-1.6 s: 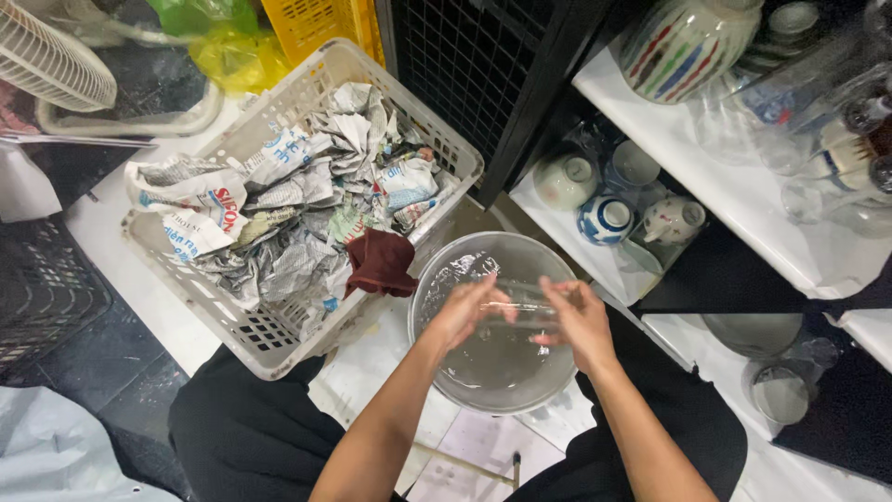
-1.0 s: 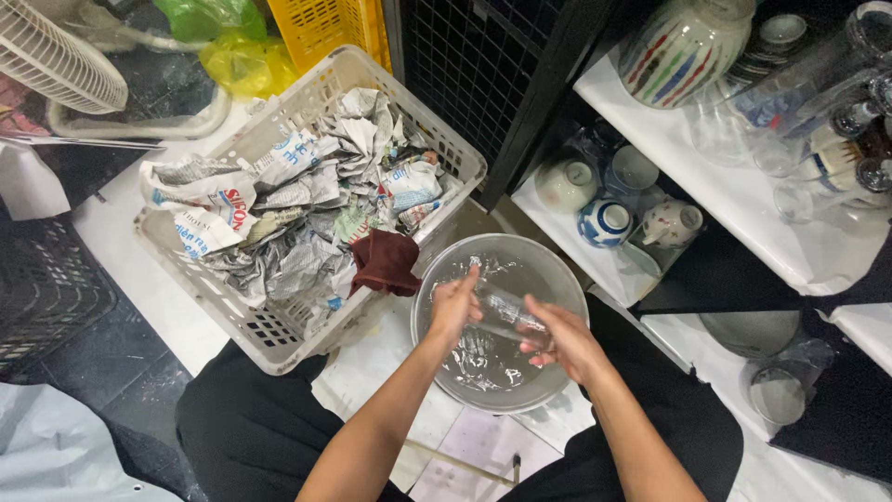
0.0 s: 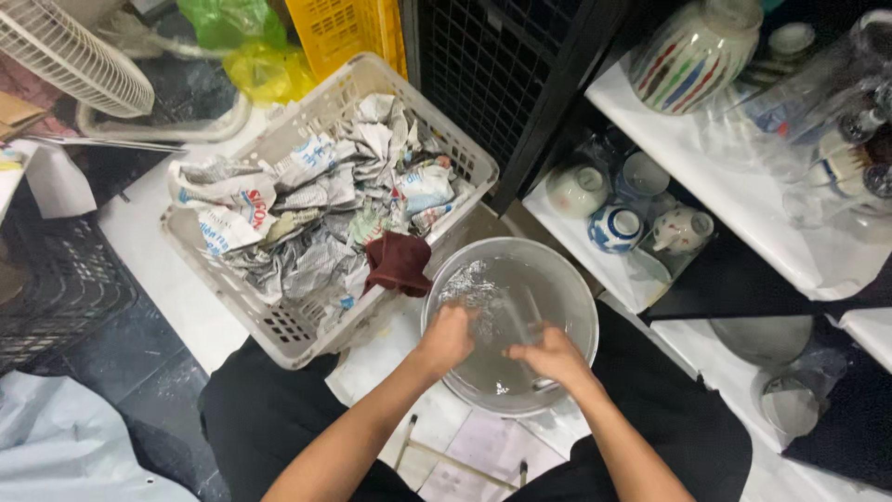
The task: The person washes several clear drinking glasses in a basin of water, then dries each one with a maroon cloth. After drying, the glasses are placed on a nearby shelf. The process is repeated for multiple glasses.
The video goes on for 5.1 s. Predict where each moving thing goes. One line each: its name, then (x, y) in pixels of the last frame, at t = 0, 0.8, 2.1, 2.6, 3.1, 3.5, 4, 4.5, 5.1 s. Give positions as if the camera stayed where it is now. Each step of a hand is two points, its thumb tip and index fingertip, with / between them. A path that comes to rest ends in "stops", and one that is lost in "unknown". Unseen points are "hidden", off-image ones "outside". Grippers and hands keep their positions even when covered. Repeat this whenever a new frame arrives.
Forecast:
clear ribbed drinking glass: (530, 335) (528, 316) (507, 269) (537, 274) (489, 277) (445, 252) (465, 260) (471, 271) (521, 294)
maroon cloth: (399, 264) (413, 263) (491, 332) (498, 328) (479, 326) (467, 325) (472, 312) (469, 321) (486, 314)
left hand: (473, 336)/(478, 312) (461, 310)/(450, 315) (504, 366)/(514, 326) (500, 335)/(479, 301) (492, 361)/(488, 298) (445, 316)/(459, 286) (464, 316)/(469, 310) (485, 329)/(473, 283) (468, 303)/(472, 278)
right hand: (505, 350)/(534, 326) (508, 330)/(529, 302) (511, 304)/(472, 295) (521, 305)/(495, 272) (513, 305)/(488, 269) (499, 288)/(486, 306) (514, 311)/(508, 288) (446, 375)/(480, 310) (547, 323)/(544, 264)

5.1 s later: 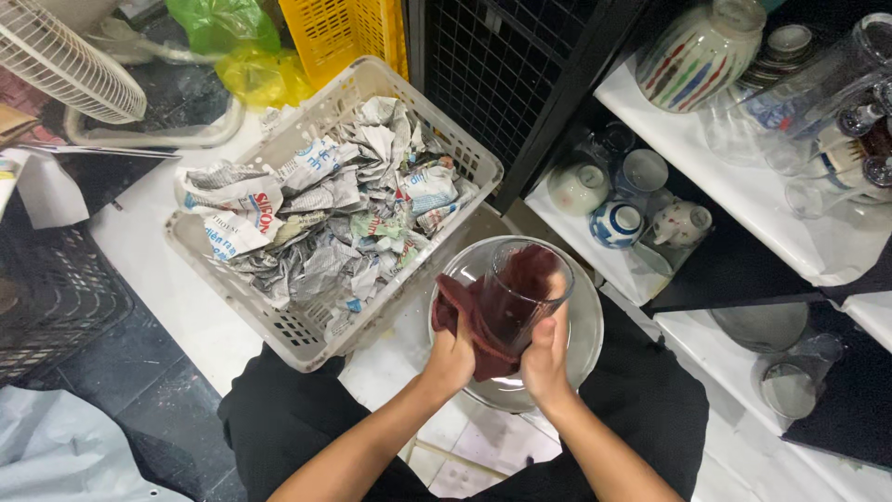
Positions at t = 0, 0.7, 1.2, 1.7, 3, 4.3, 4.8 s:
clear ribbed drinking glass: (523, 297) (428, 264) (428, 276) (436, 295) (480, 319) (508, 306) (521, 312)
maroon cloth: (488, 318) (457, 309) (443, 305) (429, 295) (425, 268) (455, 315) (462, 311)
left hand: (470, 308)/(472, 283) (477, 315)/(493, 267) (469, 312)/(464, 264) (424, 307)/(452, 249) (444, 294)/(438, 250) (474, 345)/(485, 297) (469, 339)/(482, 307)
right hand: (552, 325)/(544, 267) (499, 316)/(542, 301) (451, 354)/(477, 300) (498, 327)/(449, 359) (512, 347)/(474, 364) (527, 347)/(541, 286) (526, 350)/(560, 294)

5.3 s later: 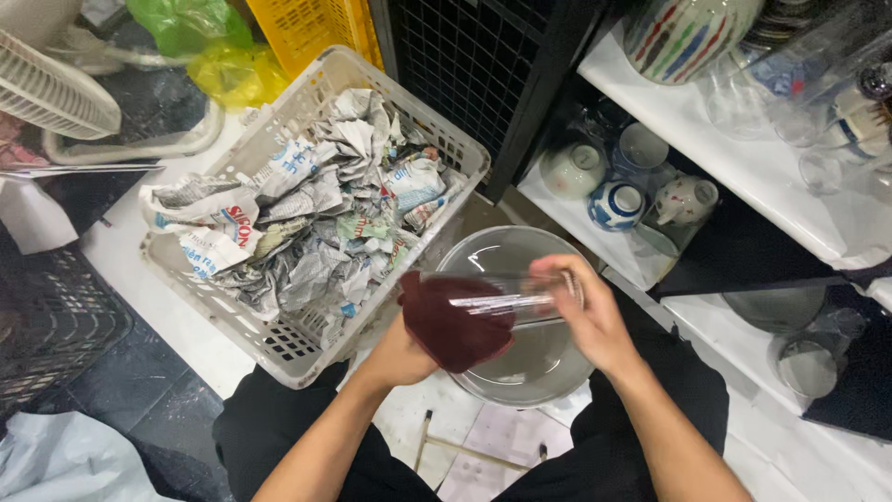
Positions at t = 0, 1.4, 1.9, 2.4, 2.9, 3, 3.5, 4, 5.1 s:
clear ribbed drinking glass: (499, 301) (488, 305) (485, 312) (492, 301) (433, 288) (429, 279) (454, 292) (487, 276) (503, 338)
maroon cloth: (454, 321) (453, 323) (421, 291) (438, 310) (429, 298) (429, 302) (446, 306) (479, 328) (459, 281)
left hand: (465, 352)/(464, 294) (487, 352)/(492, 316) (419, 277)/(419, 275) (483, 337)/(479, 296) (476, 308)/(451, 264) (478, 314)/(452, 269) (451, 308)/(475, 293) (514, 341)/(499, 304) (461, 292)/(486, 289)
right hand: (551, 290)/(542, 265) (538, 252)/(518, 273) (487, 335)/(508, 294) (546, 255)/(521, 277) (501, 299)/(484, 287) (478, 324)/(484, 296) (504, 294)/(487, 266) (526, 283)/(501, 266) (469, 334)/(500, 290)

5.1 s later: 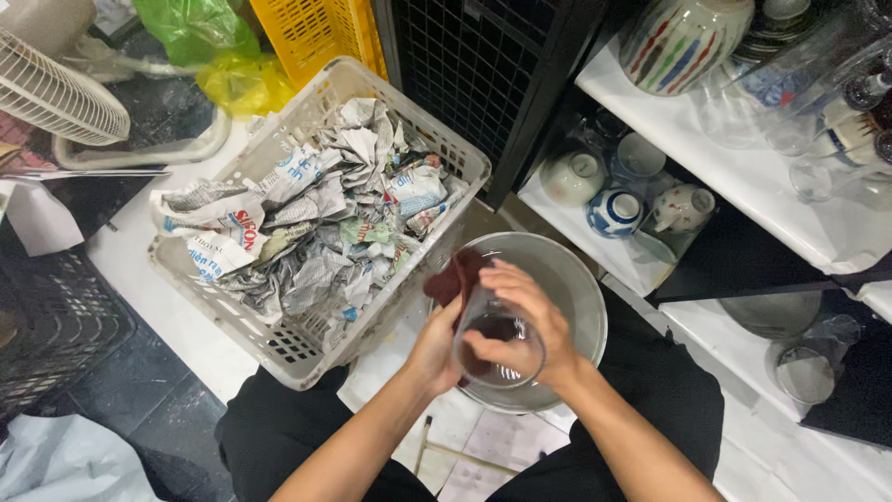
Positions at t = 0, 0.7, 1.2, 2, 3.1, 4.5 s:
clear ribbed drinking glass: (499, 339) (486, 299) (487, 316) (506, 291) (436, 295) (426, 292)
maroon cloth: (457, 283) (413, 288) (464, 316) (454, 288) (424, 278) (411, 278)
left hand: (459, 294)/(484, 291) (392, 297)/(409, 273) (485, 372)/(486, 342) (459, 304)/(467, 308) (368, 306)/(434, 240) (428, 306)/(431, 260)
right hand: (466, 333)/(496, 290) (491, 309)/(501, 262) (500, 327)/(471, 277) (548, 304)/(541, 271) (487, 323)/(457, 311) (463, 342)/(479, 289)

